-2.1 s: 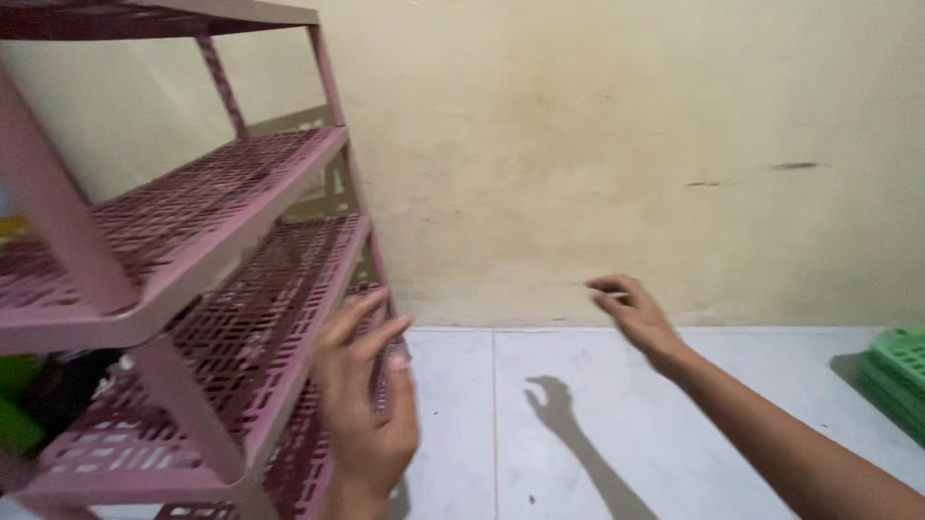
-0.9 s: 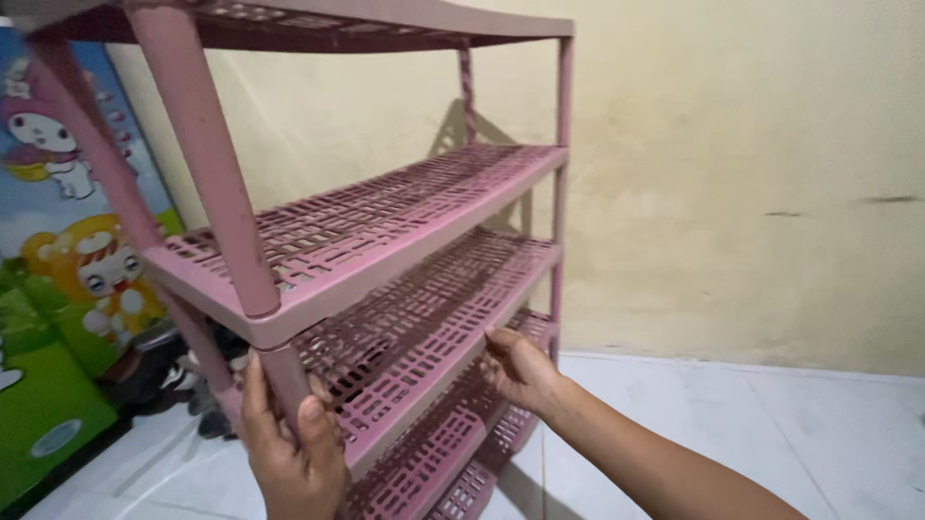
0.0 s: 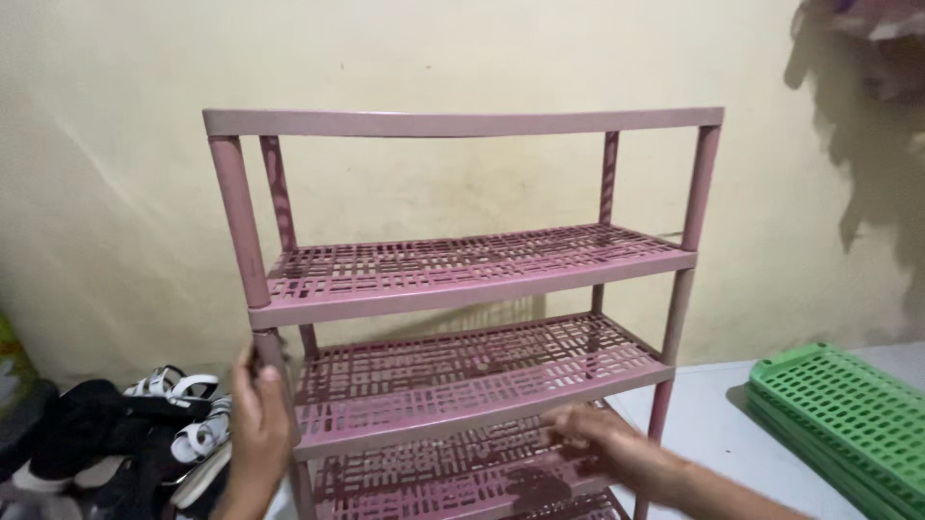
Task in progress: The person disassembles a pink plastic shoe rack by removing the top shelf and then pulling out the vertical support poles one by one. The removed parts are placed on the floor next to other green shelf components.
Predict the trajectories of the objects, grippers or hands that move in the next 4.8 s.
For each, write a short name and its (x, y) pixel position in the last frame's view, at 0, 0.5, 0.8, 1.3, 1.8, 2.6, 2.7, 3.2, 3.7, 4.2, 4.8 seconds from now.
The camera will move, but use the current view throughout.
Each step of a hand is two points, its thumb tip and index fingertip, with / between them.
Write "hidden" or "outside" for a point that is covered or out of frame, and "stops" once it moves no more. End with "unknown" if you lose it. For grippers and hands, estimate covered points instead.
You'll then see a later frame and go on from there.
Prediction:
pink plastic shoe rack: (470, 354) (477, 358) (470, 365) (477, 361) (473, 354) (475, 353) (480, 353) (478, 331) (560, 340) (559, 344) (552, 336)
pink slotted shelf panel: (465, 123) (472, 128) (464, 140) (470, 134) (463, 134) (461, 131) (461, 131) (437, 136) (457, 127) (463, 132) (469, 132)
left hand: (270, 369)/(255, 338) (250, 279)/(246, 267) (245, 234)/(264, 244) (226, 230)/(240, 247) (223, 218)/(235, 230) (190, 144)/(188, 122) (194, 146)/(189, 122) (638, 111)/(639, 53) (756, 136)/(745, 117) (756, 133)/(755, 125) (722, 146)/(752, 124)
right hand: (560, 416)/(546, 425) (740, 186)/(745, 179) (712, 207)/(681, 212) (731, 228)/(700, 240) (768, 115)/(710, 156) (766, 123)/(718, 170) (764, 124)/(715, 169) (747, 132)/(712, 171) (715, 142)/(711, 164) (716, 144)/(720, 132) (716, 147)/(719, 131)

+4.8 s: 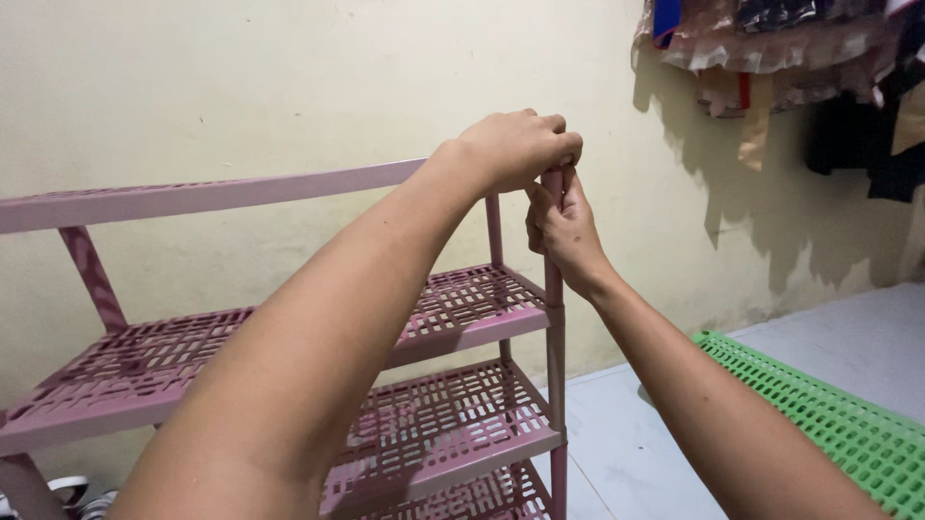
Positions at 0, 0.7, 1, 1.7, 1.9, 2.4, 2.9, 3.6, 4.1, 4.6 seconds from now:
pink plastic shoe rack: (390, 397) (341, 410) (333, 410) (318, 420) (312, 414) (287, 429) (321, 425) (312, 427) (337, 438) (382, 429)
pink slotted shelf panel: (296, 185) (262, 187) (308, 184) (285, 190) (280, 185) (281, 185) (325, 185) (331, 184) (339, 194) (377, 192)
left hand: (542, 179)/(563, 158) (530, 185)/(550, 138) (306, 193)/(311, 144) outside outside outside (40, 232)/(101, 242) (64, 229)/(124, 224) (76, 242)/(159, 243) (148, 316)/(218, 323)
right hand: (531, 183)/(536, 166) (530, 182)/(531, 186) (531, 185)/(531, 190) (532, 199)/(549, 185) (460, 184)/(479, 154) outside (43, 240)/(10, 208) (76, 226)/(35, 194) (269, 319)/(251, 275) (398, 358)/(388, 321)

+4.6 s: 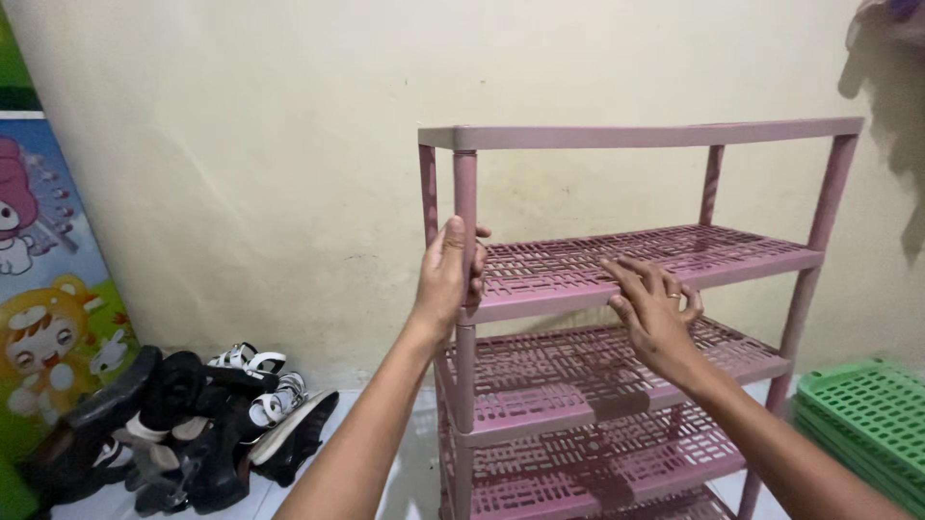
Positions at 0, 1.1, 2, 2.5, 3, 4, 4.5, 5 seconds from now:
pink plastic shoe rack: (607, 354) (539, 330) (536, 336) (541, 334) (540, 338) (550, 337) (560, 340) (567, 351)
pink slotted shelf panel: (643, 134) (554, 135) (527, 126) (589, 119) (603, 117) (574, 118) (556, 122) (564, 133)
left hand: (453, 220)/(485, 237) (652, 240)/(652, 227) (438, 143)/(441, 131) (460, 149)/(460, 137) (454, 145)/(464, 142) (463, 215)/(486, 237) (592, 256)/(586, 255) (574, 259)/(595, 255)
right hand: (613, 298)/(604, 264) (625, 292)/(622, 262) (512, 110)/(497, 40) (459, 161)/(428, 134) (491, 145)/(435, 133) (506, 131)/(499, 112) (613, 124)/(588, 123) (643, 198)/(659, 173)

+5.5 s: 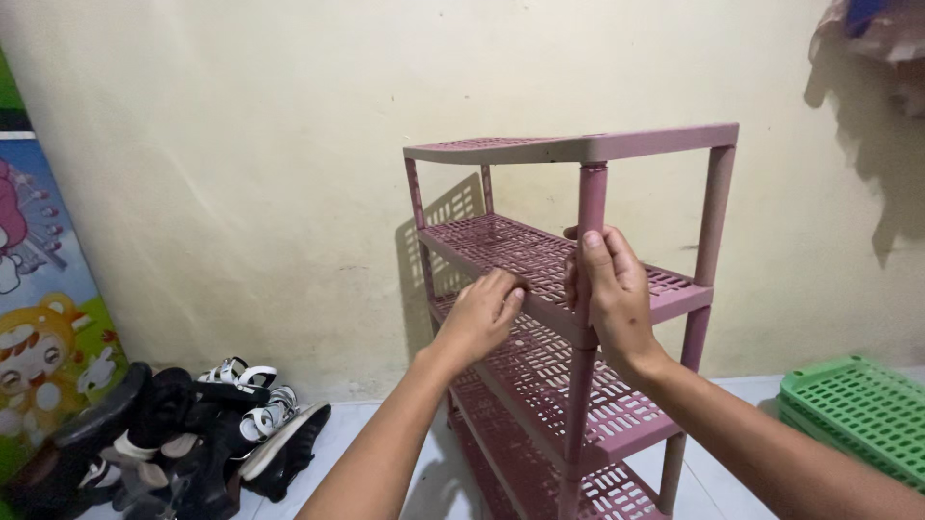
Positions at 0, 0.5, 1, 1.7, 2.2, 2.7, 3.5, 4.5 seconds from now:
pink plastic shoe rack: (549, 354) (532, 352) (529, 352) (544, 368) (545, 366) (537, 351) (534, 353) (536, 360)
pink slotted shelf panel: (549, 146) (532, 146) (524, 150) (549, 160) (551, 152) (561, 144) (564, 142) (549, 148)
left hand: (519, 290)/(516, 286) (533, 285)/(534, 283) (622, 304)/(598, 288) (578, 295)/(581, 275) (358, 209)/(369, 197) (279, 166)/(272, 166) (291, 157)/(289, 167) (269, 160)/(290, 182)
right hand: (591, 233)/(567, 240) (621, 222)/(604, 243) (709, 215)/(711, 242) (782, 208)/(781, 234) (707, 147)/(726, 113) (386, 193)/(369, 126) (357, 167)/(357, 137) (802, 160)/(832, 136)

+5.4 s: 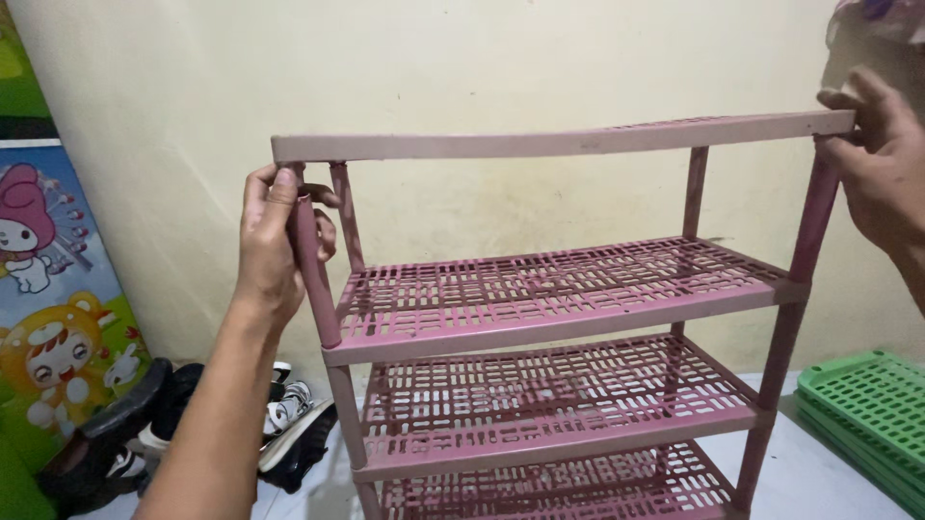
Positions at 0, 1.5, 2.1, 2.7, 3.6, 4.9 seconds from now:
pink plastic shoe rack: (549, 361) (535, 362) (535, 361) (535, 360) (537, 363) (575, 372)
pink slotted shelf panel: (564, 140) (545, 145) (538, 133) (543, 122) (545, 131) (682, 5)
left hand: (283, 169)/(297, 171) (278, 161)/(297, 168) (286, 137)/(311, 160) (298, 142)/(297, 150) (301, 149)/(318, 149) outside
right hand: (829, 143)/(871, 74) (759, 128)/(724, 150) (746, 113)/(737, 97) (749, 122)/(730, 124) (754, 100)/(739, 114) outside

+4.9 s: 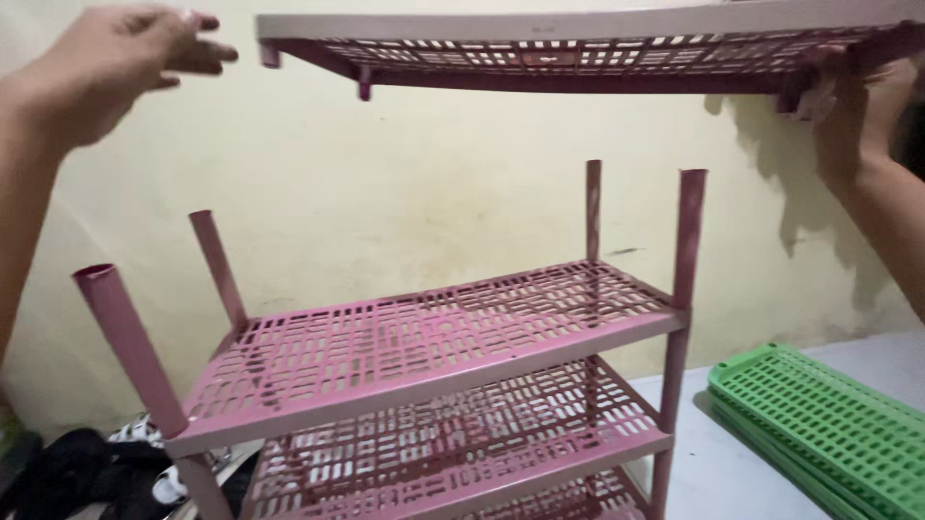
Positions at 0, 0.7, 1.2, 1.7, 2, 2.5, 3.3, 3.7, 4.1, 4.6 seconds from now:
pink slotted shelf panel: (556, 51) outside (907, 298) (797, 392) (742, 455) outside outside outside outside (750, 479)
left hand: (192, 14)/(215, 27) (782, 186)/(817, 181) (852, 340)/(858, 344) (838, 457)/(798, 418) outside/(753, 497) outside outside outside outside (794, 519)/(798, 453)
right hand: (835, 67)/(819, 79) outside outside outside outside outside outside outside outside (841, 444)/(839, 413)

